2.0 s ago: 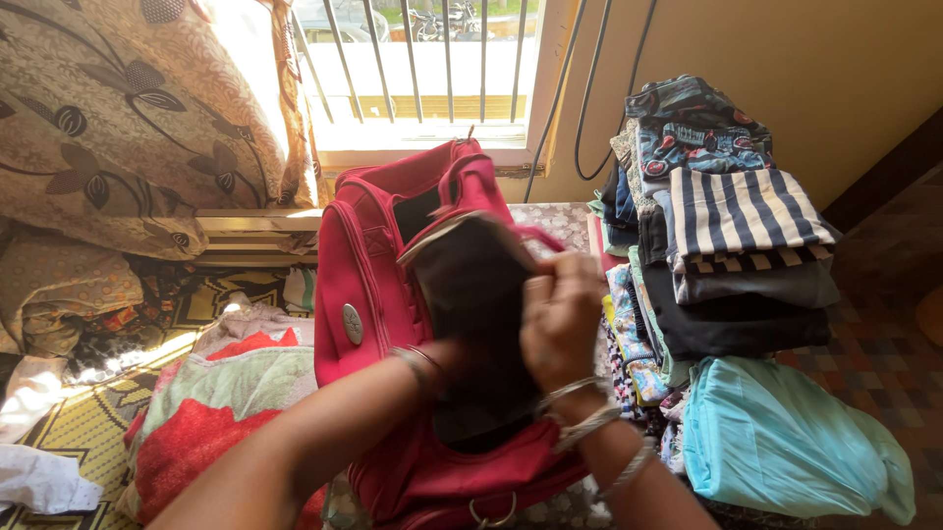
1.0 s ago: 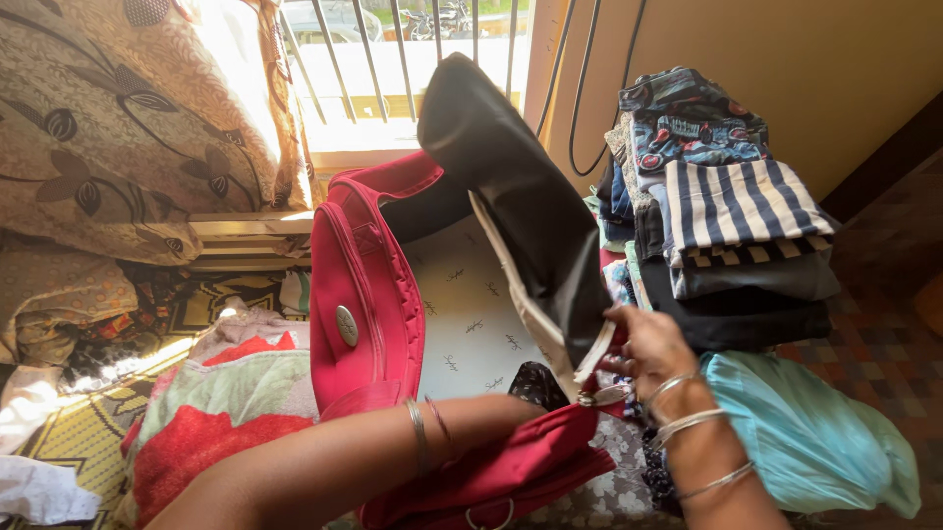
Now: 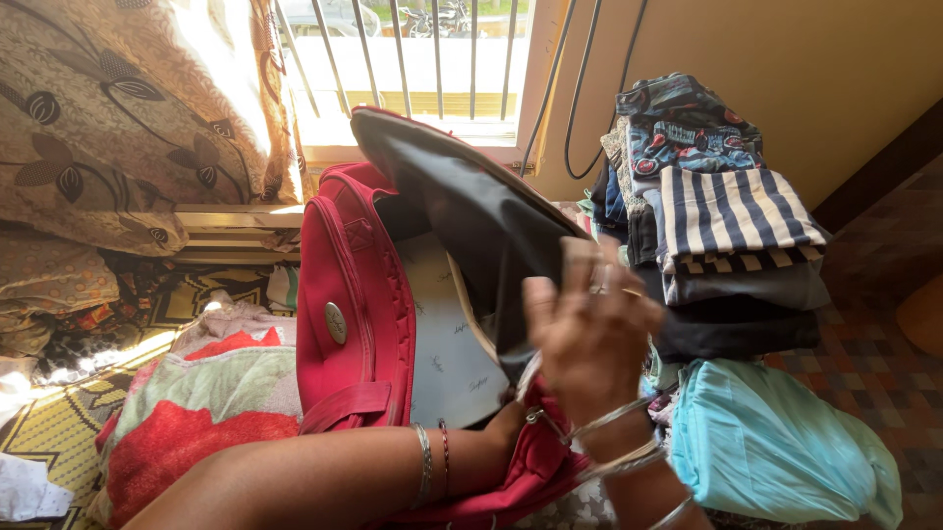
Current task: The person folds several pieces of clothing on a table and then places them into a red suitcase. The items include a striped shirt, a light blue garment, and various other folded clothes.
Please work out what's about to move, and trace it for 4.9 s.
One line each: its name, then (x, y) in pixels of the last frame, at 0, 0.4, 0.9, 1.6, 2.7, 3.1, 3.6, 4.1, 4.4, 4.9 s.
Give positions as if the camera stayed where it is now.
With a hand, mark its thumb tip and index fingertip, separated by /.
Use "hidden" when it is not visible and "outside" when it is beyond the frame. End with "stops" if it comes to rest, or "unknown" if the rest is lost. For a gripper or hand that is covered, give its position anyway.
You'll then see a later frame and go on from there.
red duffel bag: (439, 327) (439, 323) (439, 331) (439, 330) (449, 337) (453, 332) (467, 315) (470, 315) (472, 318) (467, 332)
left hand: (562, 435)/(561, 426) (560, 437)/(564, 433) (549, 408)/(554, 404) (533, 407)/(526, 400) (445, 423)/(495, 361) (353, 340)/(376, 270) (315, 288)/(328, 222) (361, 288)/(359, 229) (375, 289)/(378, 237) (408, 324)/(415, 285)
right hand: (531, 284)/(570, 246) (493, 366)/(501, 300) (498, 357)/(508, 321) (550, 312)/(561, 297) (469, 355)/(513, 292) (555, 331)/(525, 275) (651, 290)/(644, 255) (598, 283)/(602, 254) (584, 284)/(583, 253) (555, 245)/(570, 225)

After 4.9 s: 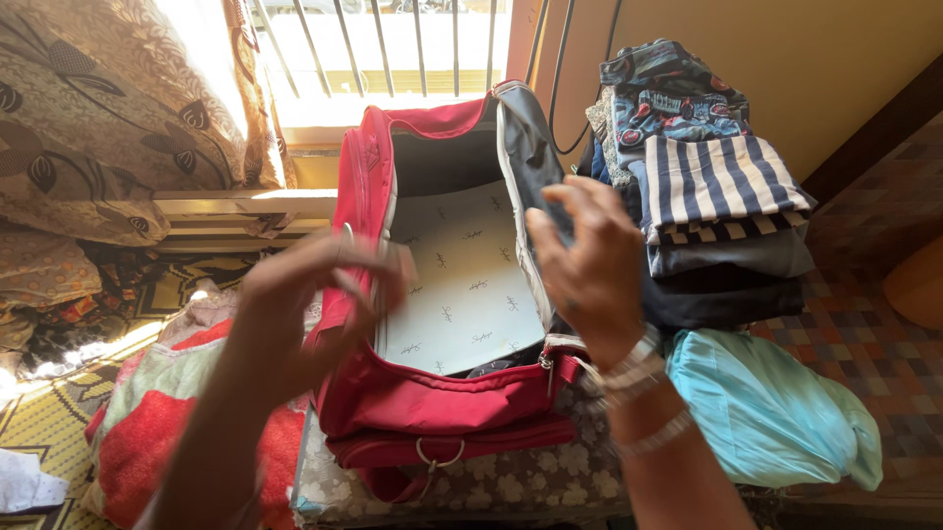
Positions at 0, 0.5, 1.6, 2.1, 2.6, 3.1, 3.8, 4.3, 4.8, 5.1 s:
turquoise garment: (769, 409) (769, 409) (560, 358) (448, 326) (427, 340) (413, 353) (439, 362) stops
white towel with maroon stripe: hidden hidden (724, 403) (724, 403) (724, 403) (724, 403) (724, 403) (724, 403) (776, 388) (583, 263)
left hand: (392, 286)/(397, 249) (436, 367)/(462, 329) (482, 317)/(549, 321) (435, 272)/(453, 273) (412, 278)/(400, 245) (394, 316)/(407, 274) (451, 372)/(423, 317) (479, 370)/(459, 307) (481, 339)/(480, 301) (455, 282)/(507, 283)
right hand: (534, 208)/(549, 189) (769, 379)/(828, 334) (511, 493)/(497, 413) (449, 309)/(459, 231) (433, 289)/(438, 268) (435, 356)/(436, 326) (575, 297)/(549, 265) (677, 364)/(704, 318) (671, 399)/(709, 339) (481, 328)/(519, 236)

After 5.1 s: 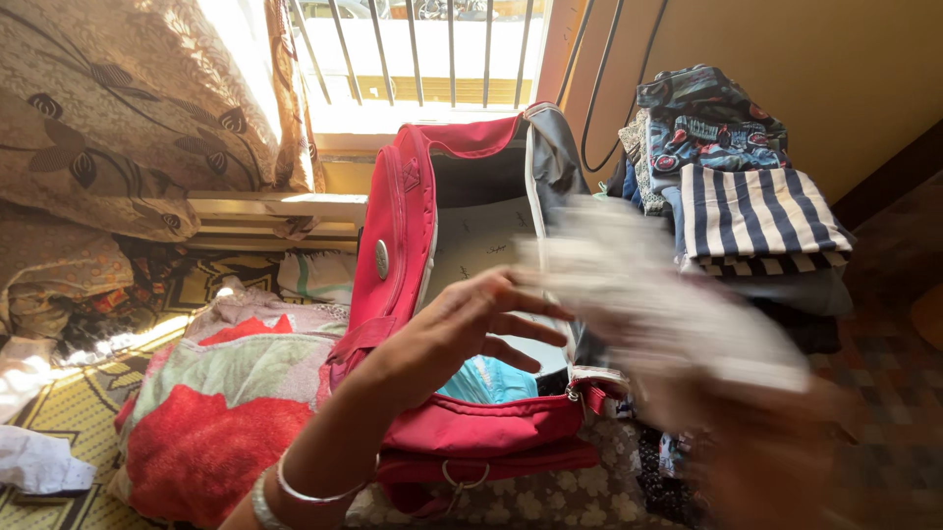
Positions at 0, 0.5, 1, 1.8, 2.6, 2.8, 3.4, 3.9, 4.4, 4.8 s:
white towel with maroon stripe: (656, 302) (495, 330) (534, 360) (532, 341) (537, 337) (556, 348) (541, 361) stops
brown and pink floral clothes bundle: (742, 435) (742, 435) (742, 435) (742, 435) (742, 435) (746, 419) (749, 423) (752, 320) (478, 186) (441, 291)
left hand: (492, 297)/(540, 299) (504, 337)/(513, 304) (522, 353)/(527, 316) (546, 396)/(582, 374) (546, 379)/(574, 374) (546, 385)/(557, 350) (486, 328)/(504, 290) (433, 309)/(450, 245) (377, 284)/(386, 254) (386, 292)/(399, 260)
right hand: (514, 343)/(554, 253) (518, 349)/(527, 280) (559, 344)/(545, 283) (594, 341)/(557, 290) (679, 391)/(704, 344) (724, 474)/(769, 433) (745, 482)/(758, 457) (738, 342)/(729, 311) (457, 190)/(471, 168) (420, 309)/(405, 309)

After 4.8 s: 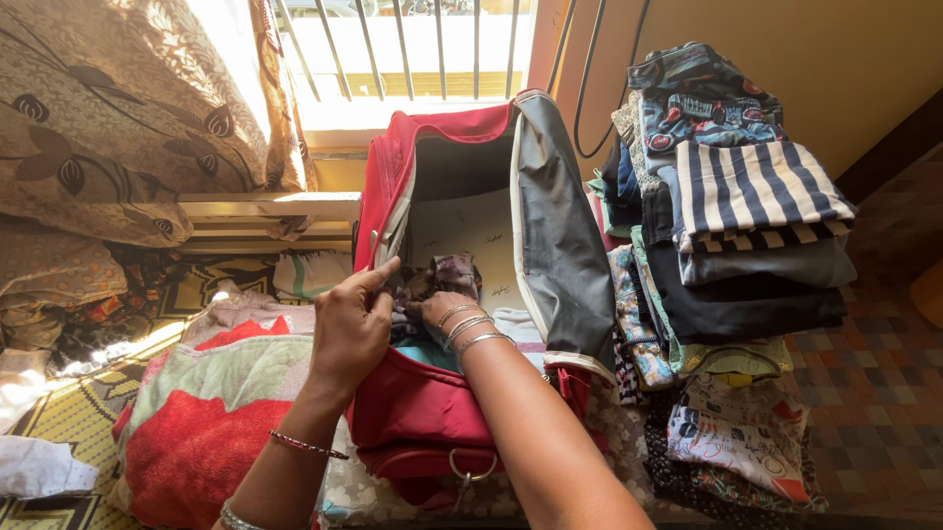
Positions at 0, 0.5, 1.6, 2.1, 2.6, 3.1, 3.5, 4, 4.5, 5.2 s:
brown and pink floral clothes bundle: (439, 287) (410, 337) stops
white printed and black dotted clothes bundle: (737, 434) (737, 434) (738, 439) (750, 442) (574, 256) (480, 247) (482, 261) (505, 190) (508, 273) (461, 308)
dark speckled floral garment: hidden hidden hidden hidden (734, 485) (734, 485) (734, 485) (734, 485) (734, 485) (720, 431)
left hand: (382, 290)/(395, 257) (365, 281)/(384, 230) (434, 268)/(436, 241) (390, 269)/(413, 222) (410, 260)/(422, 247) (374, 259)/(394, 221) (385, 272)/(400, 236) (385, 269)/(408, 222) (402, 271)/(423, 234) (415, 283)/(431, 238)
right hand: (420, 306)/(404, 307) (600, 249)/(597, 226) (758, 475)/(747, 419) (802, 435)/(809, 401) (621, 269)/(620, 249) (553, 238)/(560, 220) (518, 252)/(532, 240) (518, 216)/(521, 189) (463, 287)/(470, 249) (705, 455)/(699, 426)

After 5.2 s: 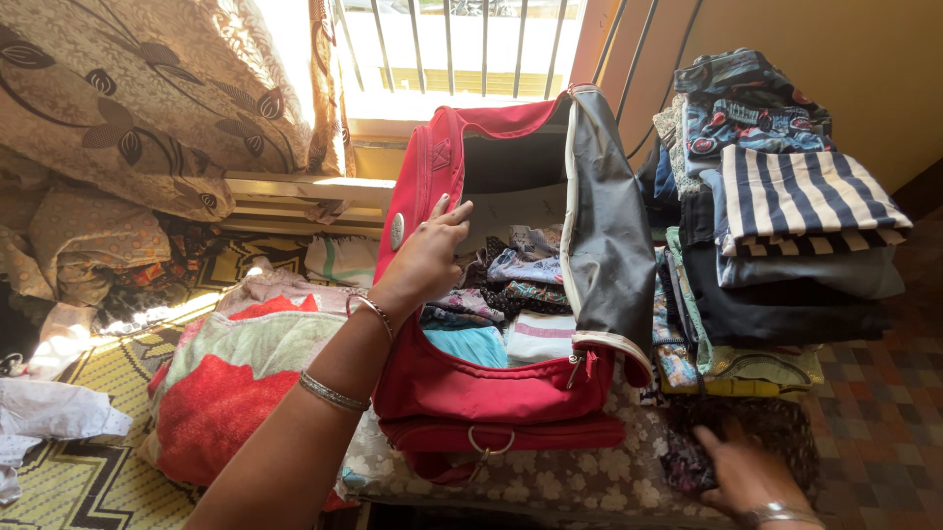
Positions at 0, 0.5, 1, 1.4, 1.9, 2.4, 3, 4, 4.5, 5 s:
dark speckled floral garment: (737, 442) (732, 440) (637, 288) (457, 204) (445, 244) (460, 245) (455, 258) (446, 249) (452, 248) (464, 250)
left hand: (446, 268)/(465, 227) (449, 272)/(466, 249) (443, 274)/(471, 237) (428, 260)/(441, 229) (405, 250)/(424, 205) (407, 255)/(426, 209) (408, 255)/(428, 209) (401, 256)/(422, 209) (401, 259)/(426, 214) (414, 260)/(435, 215)
right hand: (718, 466)/(714, 438) (736, 484)/(711, 429) (725, 297)/(726, 267) (499, 174)/(506, 162) (461, 200)/(462, 170) (427, 286)/(429, 247) (479, 231)/(506, 223) (462, 238)/(473, 203) (423, 282)/(444, 243) (660, 171)/(642, 126)

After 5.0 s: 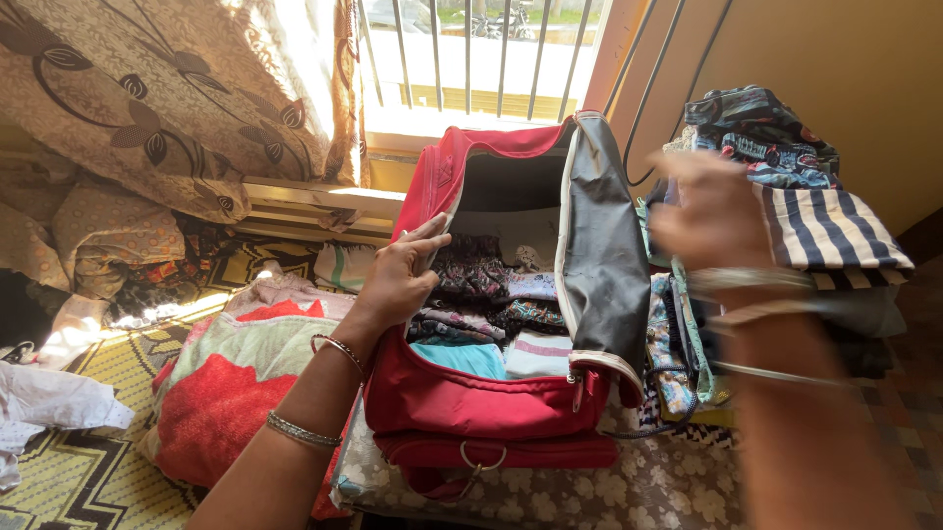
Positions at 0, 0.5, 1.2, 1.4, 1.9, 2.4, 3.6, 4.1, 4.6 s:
navy and white striped shirt: (825, 233) (819, 221) (805, 210) (821, 224) (757, 86) (542, 197) (487, 229) stops
grey-blue folded garment: (847, 309) (847, 309) (847, 309) (847, 309) (847, 309) (847, 309) (847, 309) (824, 268) (908, 176)
right hand: (672, 204)/(656, 159) (796, 272)/(796, 234) (796, 241)/(816, 244) (801, 266)/(786, 211) (724, 79)/(737, 58) (534, 199)/(531, 208) (666, 232)/(679, 184) (762, 318)/(783, 243) outside/(942, 192)

